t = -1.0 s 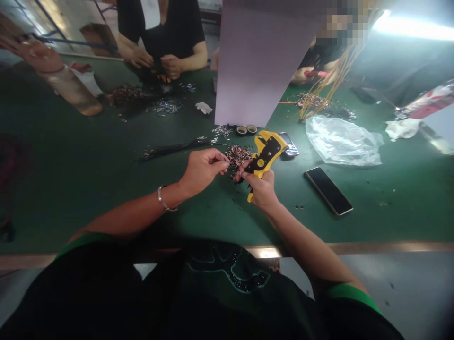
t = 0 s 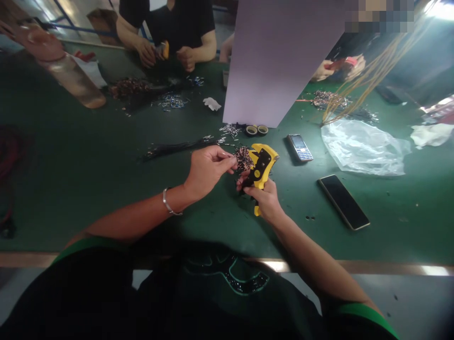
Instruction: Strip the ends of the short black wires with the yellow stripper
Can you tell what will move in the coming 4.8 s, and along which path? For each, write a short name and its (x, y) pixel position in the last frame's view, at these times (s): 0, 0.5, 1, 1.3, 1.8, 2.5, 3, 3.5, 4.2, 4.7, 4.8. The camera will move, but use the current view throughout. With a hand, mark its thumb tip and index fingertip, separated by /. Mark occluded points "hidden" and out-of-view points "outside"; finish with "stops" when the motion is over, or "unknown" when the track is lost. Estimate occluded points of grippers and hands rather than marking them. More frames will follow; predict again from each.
yellow and black wire stripper: (260, 172) (259, 173) (259, 175) (260, 176) (258, 176) (258, 176) (254, 181) (254, 183) (250, 184) (249, 184) (247, 182)
short black wire: (235, 160) (243, 171) (245, 174) (246, 174) (246, 175) (230, 152) (231, 154) (233, 158) (229, 153) stops
left hand: (237, 160)/(232, 162) (242, 171)/(241, 173) (243, 174)/(242, 176) (244, 174)/(243, 177) (243, 174)/(243, 176) (234, 151)/(229, 154) (236, 153)/(228, 157) (236, 158)/(231, 160) (233, 152)/(227, 153) (232, 150)/(224, 150) (231, 150)/(224, 150)
right hand: (244, 189)/(244, 176) (243, 191)/(242, 179) (242, 188)/(243, 184) (241, 186)/(244, 184) (241, 185)/(245, 187) (242, 192)/(243, 186) (241, 201)/(239, 192) (238, 200)/(239, 196) (235, 198)/(239, 196) stops

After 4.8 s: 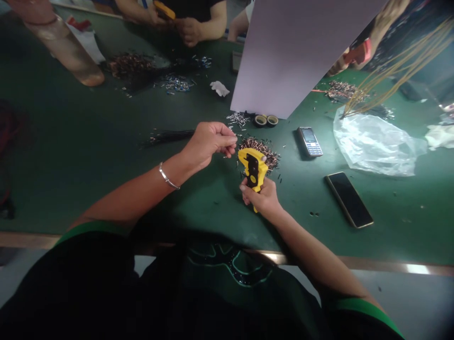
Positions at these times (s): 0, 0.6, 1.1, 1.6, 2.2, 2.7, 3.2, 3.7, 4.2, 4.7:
yellow and black wire stripper: (254, 175) (271, 166) (280, 162) (279, 166) (282, 166) (293, 161) (276, 162) (271, 162) (269, 164) (265, 166)
short black wire: (237, 140) (238, 142) (247, 162) (248, 167) (247, 176) (245, 174) (242, 156) (240, 152) (243, 159) (250, 169)
left hand: (240, 139)/(233, 139) (239, 143)/(235, 143) (247, 163)/(247, 165) (247, 168)/(247, 169) (240, 178)/(248, 180) (242, 177)/(242, 180) (241, 156)/(238, 159) (238, 152)/(237, 157) (241, 161)/(241, 165) (248, 172)/(247, 176)
right hand: (239, 187)/(244, 186) (251, 179)/(254, 174) (257, 175)/(261, 169) (255, 178)/(259, 174) (261, 175)/(263, 172) (268, 170)/(271, 166) (256, 178)/(258, 163) (254, 183)/(252, 162) (254, 180)/(249, 164) (252, 181)/(250, 177)

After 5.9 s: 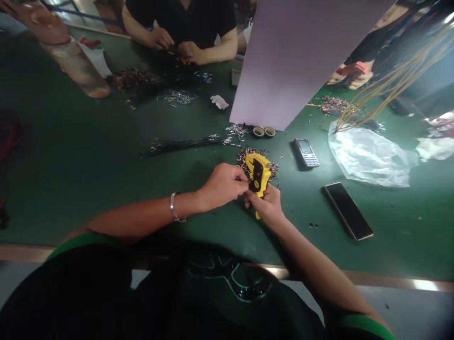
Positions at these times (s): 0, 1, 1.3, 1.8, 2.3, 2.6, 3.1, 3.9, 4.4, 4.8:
short black wire: (248, 182) (239, 162) (239, 163) (238, 164) (239, 165) (239, 165) (237, 165) (236, 162) (238, 161) (241, 162)
left hand: (243, 186)/(246, 189) (235, 162)/(237, 164) (237, 163)/(239, 165) (239, 165)/(238, 168) (238, 167)/(239, 169) (236, 167)/(240, 168) (236, 167)/(241, 167) (240, 164)/(237, 163) stops
right hand: (243, 191)/(248, 194) (254, 196)/(250, 185) (252, 201)/(247, 189) (255, 205)/(246, 192) (251, 206)/(244, 195) (248, 205)/(244, 197) (246, 203)/(245, 198) (244, 200)/(244, 197) stops

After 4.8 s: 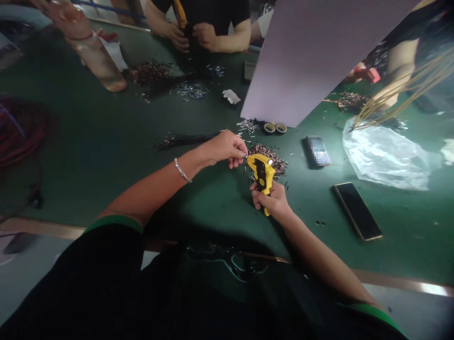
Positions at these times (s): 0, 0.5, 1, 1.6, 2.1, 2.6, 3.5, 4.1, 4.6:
yellow and black wire stripper: (262, 178) (277, 170) (287, 169) (284, 168) (273, 167) (270, 167) (267, 168) (263, 170) (261, 170)
short black wire: (245, 156) (243, 154) (252, 177) (250, 177) (241, 153) (244, 154) (251, 164) (253, 167) (253, 168)
left hand: (243, 158)/(241, 157) (242, 155)/(243, 158) (246, 175)/(249, 181) (246, 173)/(246, 180) (238, 154)/(241, 157) (240, 154)/(243, 158) (244, 163)/(247, 168) (251, 169)/(251, 172) (249, 169)/(249, 172)
right hand: (247, 191)/(249, 187) (259, 184)/(260, 175) (264, 181)/(267, 175) (264, 180)/(267, 176) (257, 184)/(258, 169) (259, 187)/(254, 168) (256, 191)/(251, 172) (253, 190)/(251, 184) (251, 188)/(251, 184)

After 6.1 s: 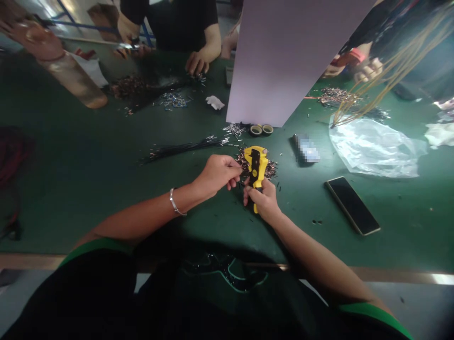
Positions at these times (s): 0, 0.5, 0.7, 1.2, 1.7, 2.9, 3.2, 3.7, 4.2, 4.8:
yellow and black wire stripper: (256, 172) (270, 171) (273, 170) (273, 171) (272, 172) (272, 173) (266, 178) (272, 174) (267, 178) (267, 177)
short black wire: (242, 170) (239, 167) (236, 163) (224, 127) hidden hidden hidden hidden hidden hidden
short black wire: hidden hidden hidden hidden hidden (220, 151) (227, 155) (229, 159) (223, 156) (233, 173)
left hand: (244, 172)/(240, 174) (240, 168)/(239, 166) (236, 164)/(234, 164) (223, 127)/(226, 121) (193, 147)/(195, 145) (233, 161)/(230, 158) (241, 163)/(237, 161) (237, 164)/(235, 161) (234, 155)/(233, 156) (248, 179)/(246, 176)
right hand: (245, 189)/(248, 184) (257, 190)/(255, 178) (260, 187)/(258, 176) (259, 186)/(258, 176) (257, 187)/(257, 177) (257, 191)/(255, 176) (257, 198)/(249, 183) (257, 194)/(255, 183) (256, 198)/(252, 185) (258, 200)/(258, 192)

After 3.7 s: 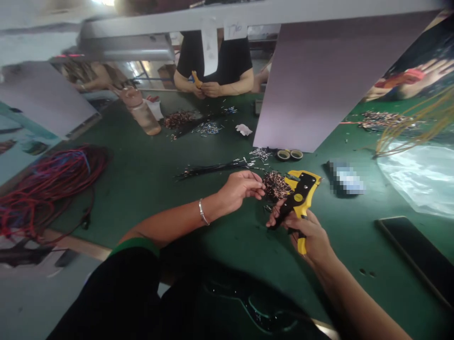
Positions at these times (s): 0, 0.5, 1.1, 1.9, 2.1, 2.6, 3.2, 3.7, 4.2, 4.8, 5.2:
yellow and black wire stripper: (299, 201) (294, 204) (294, 204) (289, 210) (286, 211) (288, 206) (290, 206) (299, 199) (301, 199) (293, 196) (306, 197)
short black wire: (254, 180) (248, 177) (257, 195) (236, 161) (235, 159) (226, 150) (222, 153) (218, 152) (224, 168) (229, 170) (232, 169)
left hand: (262, 187)/(260, 183) (259, 177)/(258, 178) (273, 203)/(271, 200) (246, 160)/(244, 161) (246, 160)/(245, 161) (239, 150)/(240, 150) (241, 154)/(241, 154) (249, 161)/(248, 161) (264, 180)/(262, 178) (261, 183)/(258, 182) (263, 180)/(257, 180)
right hand: (282, 220)/(280, 209) (281, 225)/(276, 210) (283, 227)/(283, 219) (279, 235)/(270, 219) (276, 236)/(268, 218) (277, 233)/(268, 208) (278, 235)/(269, 208) (285, 226)/(279, 201) (285, 223)/(281, 199) (282, 217)/(283, 200) (287, 214)/(289, 196)

